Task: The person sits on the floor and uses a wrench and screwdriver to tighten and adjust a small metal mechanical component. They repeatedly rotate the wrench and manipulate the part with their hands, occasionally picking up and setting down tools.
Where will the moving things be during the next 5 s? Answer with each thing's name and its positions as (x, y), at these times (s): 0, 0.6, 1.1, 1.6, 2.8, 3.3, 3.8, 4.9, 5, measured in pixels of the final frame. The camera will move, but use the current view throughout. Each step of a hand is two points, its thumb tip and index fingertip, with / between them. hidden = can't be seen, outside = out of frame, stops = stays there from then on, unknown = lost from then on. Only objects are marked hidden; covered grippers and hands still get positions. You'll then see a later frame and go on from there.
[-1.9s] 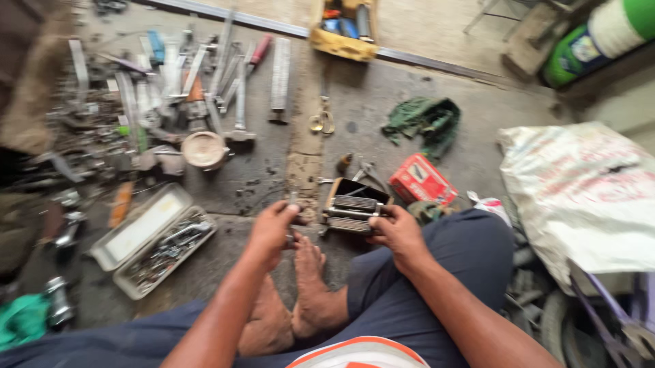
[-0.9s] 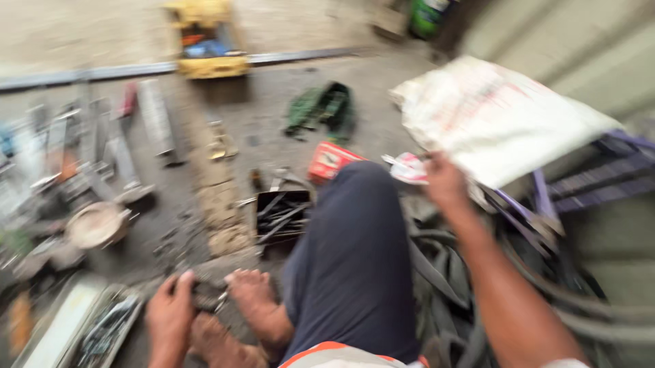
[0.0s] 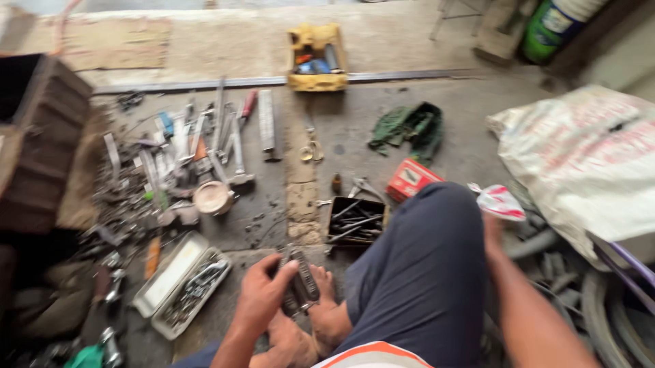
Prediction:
black bicycle pedal: (297, 283) (310, 297) (297, 306) (285, 308) (298, 236) (287, 246) (281, 261) (218, 297) (217, 298)
small open-end steel wrench: hidden hidden hidden (279, 275) (242, 254) (258, 255) hidden (242, 325) (241, 325)
dirty tan and teal rag: (401, 227) (294, 249) (291, 253) (310, 230) (298, 297) stops
left hand: (294, 262)/(293, 265) (305, 275)/(300, 265) (296, 280)/(293, 276) (282, 279)/(282, 279) (244, 270)/(240, 250) (254, 273)/(254, 257) (260, 272)/(262, 249) (190, 286)/(224, 282) (189, 286)/(224, 282)
right hand: (491, 198)/(503, 195) (304, 253)/(304, 233) (315, 256)/(303, 236) (320, 236)/(313, 223) (307, 243)/(306, 221) (301, 257)/(291, 233) (288, 272)/(284, 248) (255, 221)/(254, 215) (251, 220)/(253, 213)

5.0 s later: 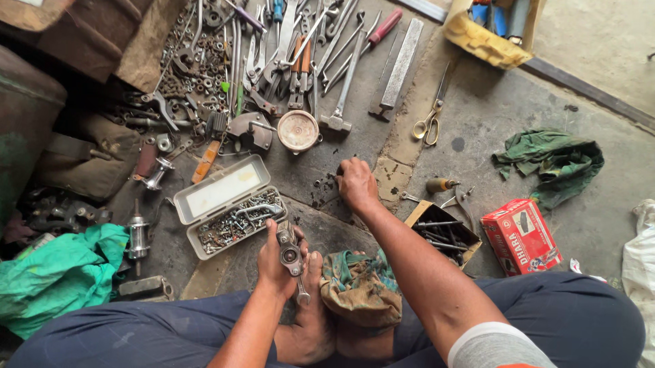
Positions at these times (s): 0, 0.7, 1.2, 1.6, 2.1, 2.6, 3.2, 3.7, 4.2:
black bicycle pedal: (288, 246) (293, 240) (301, 236) (302, 236) (309, 239) (315, 241) (323, 237) (332, 254) (335, 261)
small open-end steel wrench: (301, 285) (303, 282) (307, 279) (307, 281) (310, 286) (309, 288) (310, 304) (303, 309) (298, 314)
small dark metal ring washer: (340, 172) (371, 212) (378, 232) (368, 233) (361, 243) (347, 255) (346, 254) (338, 262) hidden
left hand: (267, 221)/(299, 234) (271, 213)/(302, 228) (279, 209)/(307, 224) (279, 210)/(309, 227) (284, 211)/(310, 228) (288, 213)/(314, 226) (304, 219)/(328, 245) (323, 228)/(334, 256) (330, 231)/(336, 260)
right hand: (337, 178)/(342, 172) (377, 216)/(375, 192) (384, 240)/(375, 218) (374, 236)/(364, 218) (366, 241)/(358, 228) (354, 257)/(346, 244) (352, 258)/(343, 246) (355, 265)/(343, 258) (354, 278)/(346, 270)

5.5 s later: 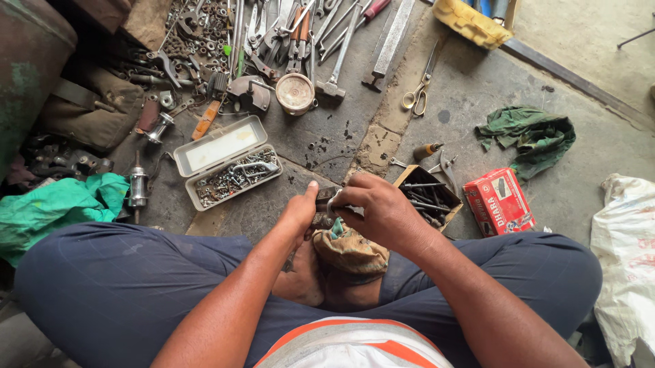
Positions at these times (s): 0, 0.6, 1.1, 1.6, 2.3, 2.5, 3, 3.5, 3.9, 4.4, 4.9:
black bicycle pedal: (325, 209) (321, 207) (306, 180) (319, 184) (304, 174) (307, 174) (307, 183) (308, 185) (313, 185) (320, 183) (325, 184)
small open-end steel wrench: (289, 262) (284, 261) (299, 234) (301, 238) (305, 226) (305, 226) (303, 231) (302, 233) (303, 235) hidden hidden
dirty tan and teal rag: (350, 250) (350, 250) (350, 228) (348, 167) (346, 213) (334, 217) (331, 231) stops
small steel nut: hidden hidden hidden hidden hidden hidden (348, 181) (353, 175) (360, 169) (357, 179) (345, 184)
left hand: (314, 182)/(325, 206) (305, 182)/(316, 208) (282, 163)/(304, 178) (298, 161)/(309, 182) (277, 157)/(300, 174) (282, 157)/(306, 173) (281, 162)/(306, 180) (282, 163)/(307, 180) (286, 159)/(309, 177) (292, 155)/(303, 176) (298, 155)/(306, 172)
right hand: (341, 217)/(337, 204) (335, 217)/(339, 204) (346, 255)/(342, 249) (345, 193)/(351, 180) (347, 212)/(354, 207) (324, 236)/(331, 231) (348, 186)/(348, 181) (342, 168)/(346, 161) (364, 176)/(362, 156) (363, 183)/(363, 174) (351, 191)/(351, 184)

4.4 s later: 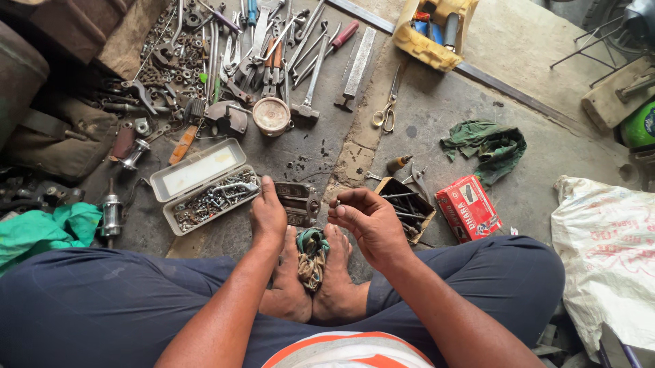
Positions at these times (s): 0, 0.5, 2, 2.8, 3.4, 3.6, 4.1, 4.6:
right hand: (341, 209)/(341, 197) (329, 216)/(329, 208) (324, 221)/(325, 211) (319, 212)/(336, 218) (321, 215)/(334, 219) (323, 221)/(336, 215) (322, 213)/(334, 216) (322, 215)/(334, 217)

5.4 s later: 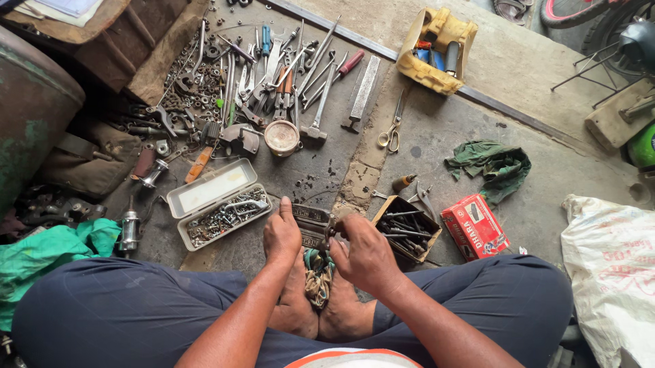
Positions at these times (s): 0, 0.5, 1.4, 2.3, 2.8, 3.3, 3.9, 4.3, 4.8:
black bicycle pedal: (311, 226) (314, 228) (316, 227) (323, 216) (327, 217) (338, 222) (348, 235) (347, 229) (320, 210)
L-shaped socket wrench: hidden hidden hidden (381, 237) (364, 238) (409, 213) (399, 207) (397, 207) (350, 267)
small steel nut: hidden (334, 222) hidden (323, 215) (330, 217) hidden hidden hidden hidden
left hand: (285, 198)/(292, 214) (286, 199)/(293, 216) (295, 199)/(298, 214) (306, 185)/(331, 210) (309, 184)/(327, 202) (322, 188)/(334, 214) (336, 197)/(336, 219) (331, 195)/(333, 216) (290, 184)/(303, 195)
right hand: (334, 238)/(344, 235) (332, 233)/(344, 236) (333, 235)/(340, 234) (379, 258)/(381, 248) (364, 249)/(358, 228) (372, 239)/(364, 225) (370, 255)/(364, 245) (367, 247)/(367, 231) (353, 230)/(341, 241)

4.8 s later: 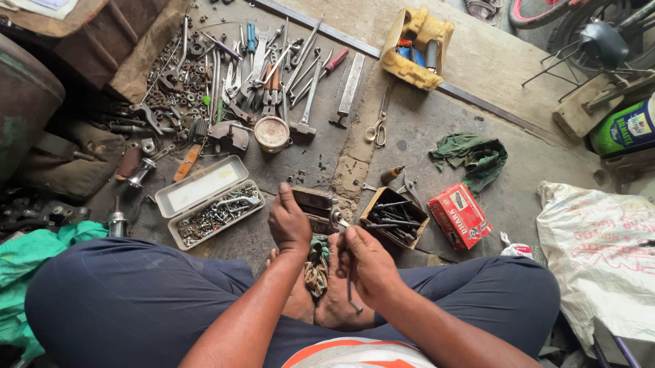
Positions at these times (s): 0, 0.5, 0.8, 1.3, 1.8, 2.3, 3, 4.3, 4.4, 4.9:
black bicycle pedal: (315, 210) (326, 212) (324, 213) (338, 220) (338, 223) (325, 215) (343, 202) (361, 218) (363, 217) (386, 216)
small open-end steel wrench: hidden hidden hidden hidden hidden hidden hidden (323, 240) (318, 239) (326, 292)
L-shaped socket wrench: (349, 266) (359, 245) (370, 241) (397, 206) (394, 227) (367, 240) (365, 224) (382, 241) (384, 240) (369, 251)
left hand: (284, 184)/(296, 195) (297, 184)/(309, 199) (296, 184)/(308, 201) (315, 189)/(319, 208) (314, 190)/(320, 208) (296, 187)/(308, 201) (317, 181)/(313, 184) (333, 192)/(334, 216) (325, 188)/(327, 215) (346, 262)/(349, 264)
right hand: (351, 229)/(339, 241) (355, 224)/(353, 239) (364, 223)/(366, 235) (364, 239)/(363, 224) (362, 240)/(367, 233) (352, 229)/(353, 232) (357, 213)/(352, 215) (389, 223)/(379, 208) (388, 218)/(378, 208) (403, 219)/(402, 203)

